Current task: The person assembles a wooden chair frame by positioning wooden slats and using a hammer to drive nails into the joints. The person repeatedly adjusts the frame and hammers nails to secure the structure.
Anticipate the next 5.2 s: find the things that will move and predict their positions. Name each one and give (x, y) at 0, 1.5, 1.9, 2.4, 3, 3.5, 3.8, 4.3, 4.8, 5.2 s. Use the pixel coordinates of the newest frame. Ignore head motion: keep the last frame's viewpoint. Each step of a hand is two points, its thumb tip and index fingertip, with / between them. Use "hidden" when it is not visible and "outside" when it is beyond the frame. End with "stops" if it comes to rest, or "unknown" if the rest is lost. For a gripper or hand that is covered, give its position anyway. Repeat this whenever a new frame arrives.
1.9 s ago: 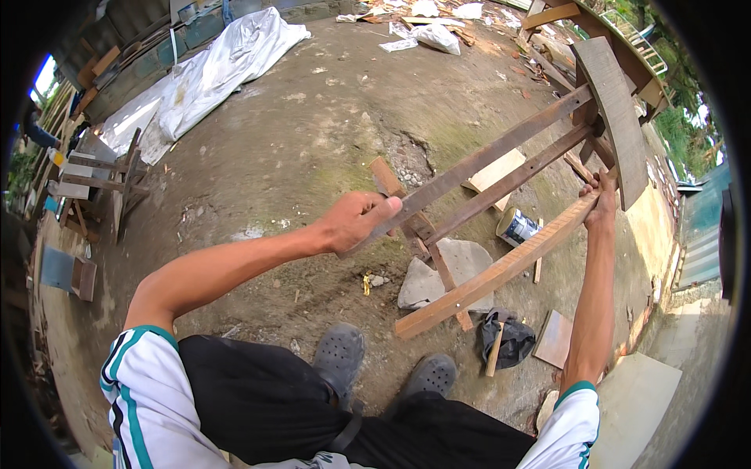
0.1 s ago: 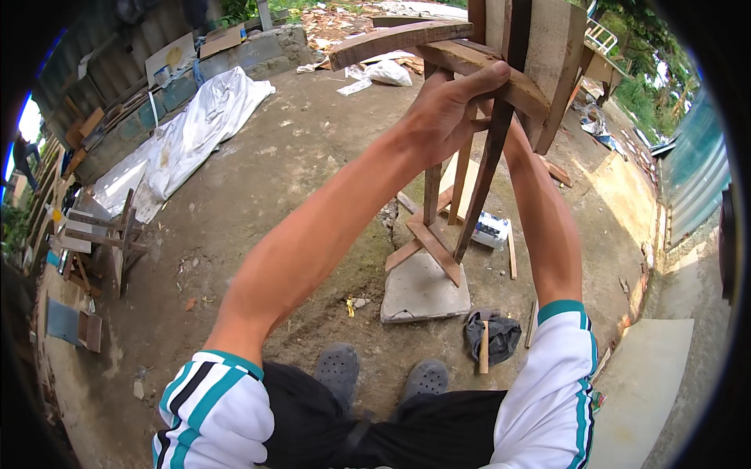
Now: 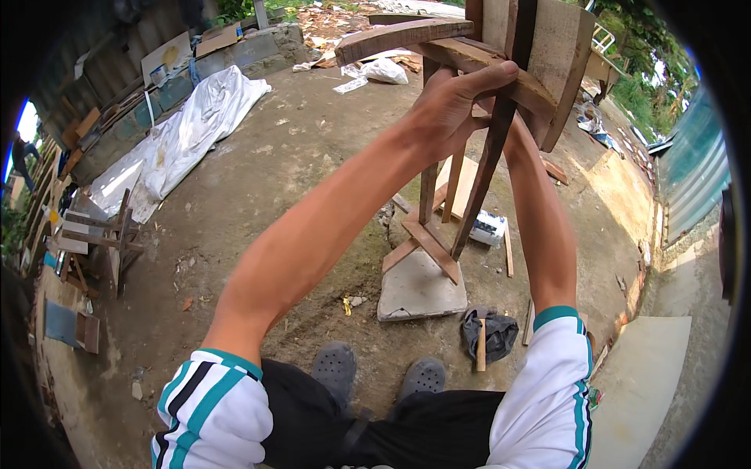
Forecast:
wooden chair frame: (472, 135) (460, 155) (465, 163) (456, 158) (430, 154) (418, 152) (420, 151) (420, 150) (430, 145) (426, 146)
left hand: (507, 69)/(514, 70) (461, 141)/(442, 94) (476, 160)/(460, 156) (466, 141)/(450, 158) (435, 137)/(422, 154) (414, 143)/(406, 159) (415, 142)/(407, 159) (415, 135)/(409, 146) (423, 123)/(417, 130) (414, 127)/(408, 139)
right hand: (496, 80)/(483, 78) (486, 156)/(484, 178) (489, 163)/(485, 182) (479, 154)/(476, 176) (456, 151)/(454, 172) (442, 157)/(445, 177) (441, 161)/(441, 181) (440, 196)/(446, 202) (457, 255)/(465, 250) (441, 275)/(455, 278)

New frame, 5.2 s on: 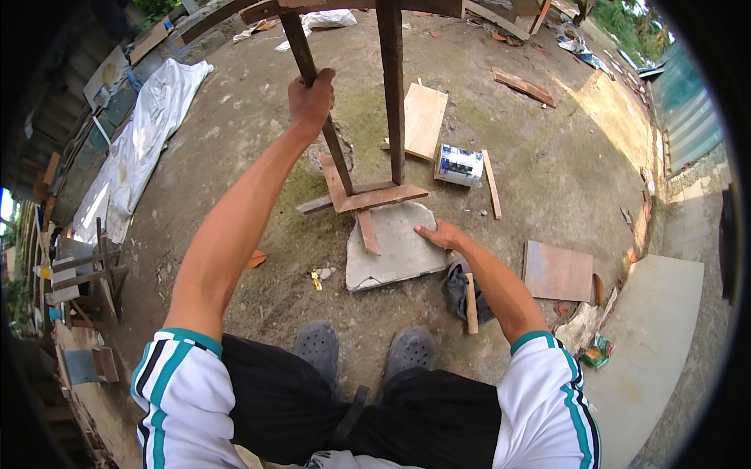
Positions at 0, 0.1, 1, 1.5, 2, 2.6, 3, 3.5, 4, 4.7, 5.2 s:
wooden chair frame: (352, 88) (346, 91) (349, 81) (342, 81) (355, 79) (367, 74) (353, 77) (344, 83) (355, 91) (363, 93) (342, 103)
long light plywood board: (421, 122) (421, 122) (421, 122) (423, 115) (504, 134) (442, 274) (391, 236) (387, 238) (380, 230) (380, 239) (377, 240)
left hand: (332, 70)/(327, 86) (327, 72)/(321, 87) (329, 72)/(322, 91) (330, 75)/(324, 95) (347, 64)/(341, 82) (360, 59)/(357, 73) (345, 71)/(342, 86) (336, 76)/(332, 92) (346, 87)/(340, 108) (355, 98)/(346, 119) (334, 99)/(329, 116)
right hand: (415, 228)/(435, 226) (413, 229)/(436, 228) (411, 145)/(417, 161) (434, 132)/(437, 137) (568, 139)/(567, 146) (495, 226)/(493, 232) (446, 199)/(446, 207) (443, 198)/(448, 212) (440, 195)/(444, 207) (437, 193)/(441, 206) (432, 190)/(438, 197)

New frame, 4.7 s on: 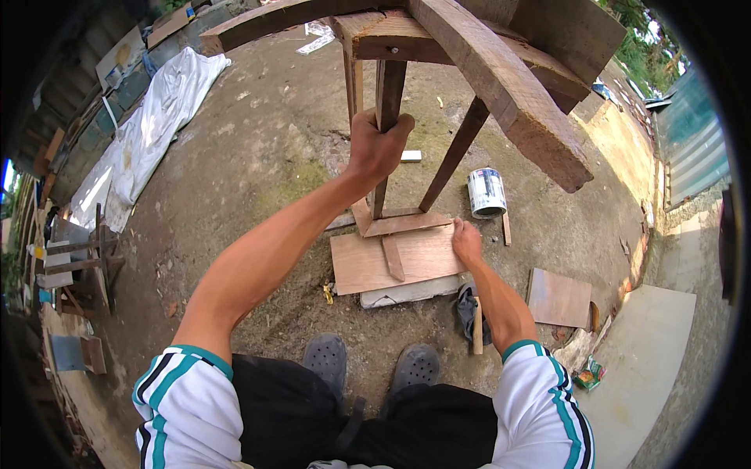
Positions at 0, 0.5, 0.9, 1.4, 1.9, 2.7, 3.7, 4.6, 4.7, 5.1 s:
wooden chair frame: (417, 117) (394, 124) (414, 118) (417, 117) (414, 121) (414, 112) (417, 116) (396, 109) (405, 114) (400, 119)
claw hammer with wooden handle: (478, 322) (478, 322) (478, 322) (478, 323) (480, 320) (421, 235) (403, 250) (419, 250) (418, 241) (397, 233)
left hand: (408, 120)/(396, 141) (386, 118)/(379, 134) (414, 115)/(399, 135) (391, 103)/(399, 133) (368, 85)/(397, 128) (377, 87)/(394, 133) (375, 92)/(396, 137) (346, 88)/(377, 129) (350, 91)/(383, 131) (348, 94)/(382, 134)
right hand: (458, 218)/(459, 230) (453, 214)/(456, 221) (431, 212)/(437, 212) (472, 313)/(490, 308) (471, 320)/(486, 313) (413, 233)/(420, 243) (395, 252)/(403, 262) (409, 248)/(415, 258) (407, 239)/(414, 249) (392, 232)/(400, 237)

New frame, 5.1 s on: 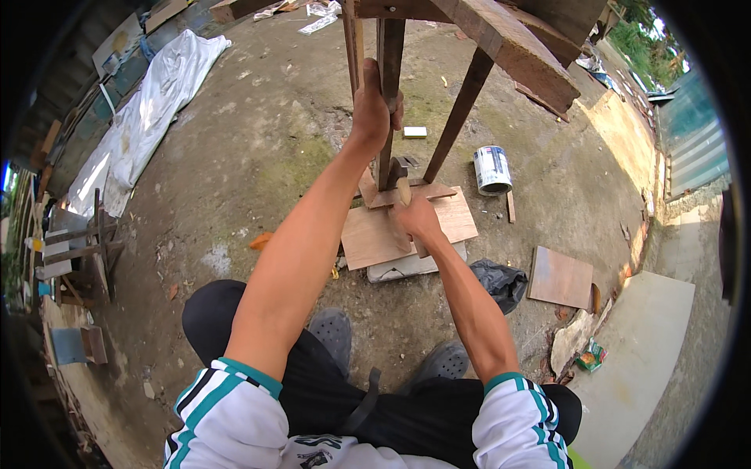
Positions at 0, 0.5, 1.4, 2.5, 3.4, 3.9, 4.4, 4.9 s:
wooden chair frame: (417, 88) (433, 88) (417, 89) (421, 93) (420, 104) stops
claw hammer with wooden handle: (407, 205) (415, 198) (427, 202) (458, 239) (459, 316) stops
right hand: (402, 204)/(410, 209) (405, 205)/(412, 210) (408, 203)/(414, 212) (444, 239)/(450, 245) (452, 308)/(465, 306) (496, 300)/(499, 293) (496, 296)/(502, 290) (491, 289)/(500, 284)

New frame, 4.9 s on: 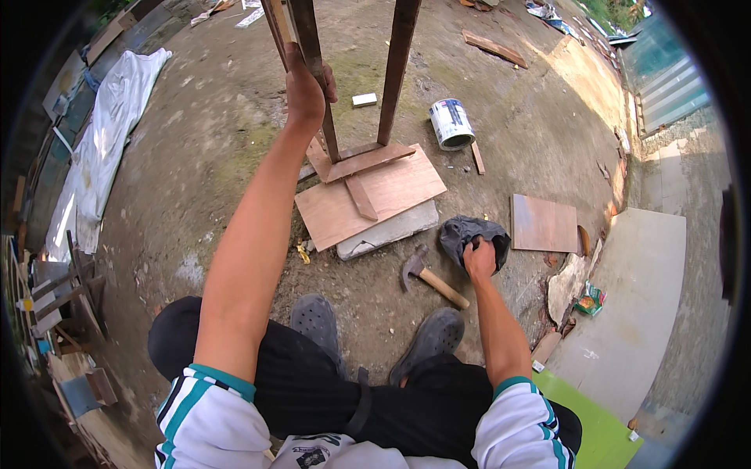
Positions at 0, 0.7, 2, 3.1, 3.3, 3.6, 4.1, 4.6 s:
left hand: (286, 47)/(326, 78) (297, 50)/(338, 84) (310, 86)/(337, 91) (308, 87)/(338, 94) (309, 86)/(337, 94) (302, 86)/(332, 94) stops
right hand: (470, 246)/(479, 239) (383, 158)/(380, 159) (370, 160)/(371, 156) (355, 173)/(365, 176) (357, 172)/(365, 178) (354, 168)/(365, 178) (353, 163)/(360, 173) (351, 169)/(362, 178)

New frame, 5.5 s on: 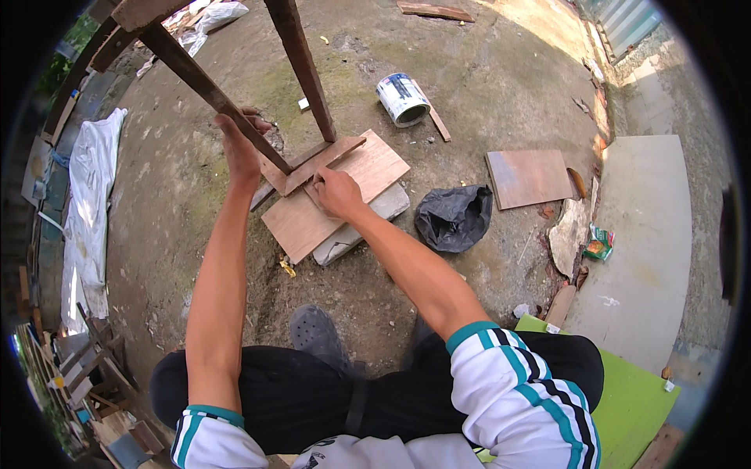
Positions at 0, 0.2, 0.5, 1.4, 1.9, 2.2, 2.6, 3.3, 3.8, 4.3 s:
wooden chair frame: (252, 80) (253, 76) (254, 78) (255, 90) (257, 91) (256, 90) (260, 88) (263, 85) (272, 78) (273, 76)
left hand: (216, 119)/(254, 112) (216, 117)/(253, 112) (217, 117)/(255, 112) (216, 115)/(254, 113) (214, 116)/(254, 111) (212, 116)/(252, 111) (214, 117)/(253, 113) (233, 107)/(265, 112) (246, 100)/(269, 112) (247, 99)/(268, 113)
right hand: (315, 186)/(319, 182) (313, 188)/(316, 181) (325, 180)/(324, 177) (461, 216)/(455, 210) (449, 224)/(448, 216) (446, 225)/(446, 218) (457, 219)/(459, 219) (329, 173)/(326, 172) (327, 170)/(328, 161) (323, 171)/(328, 165)

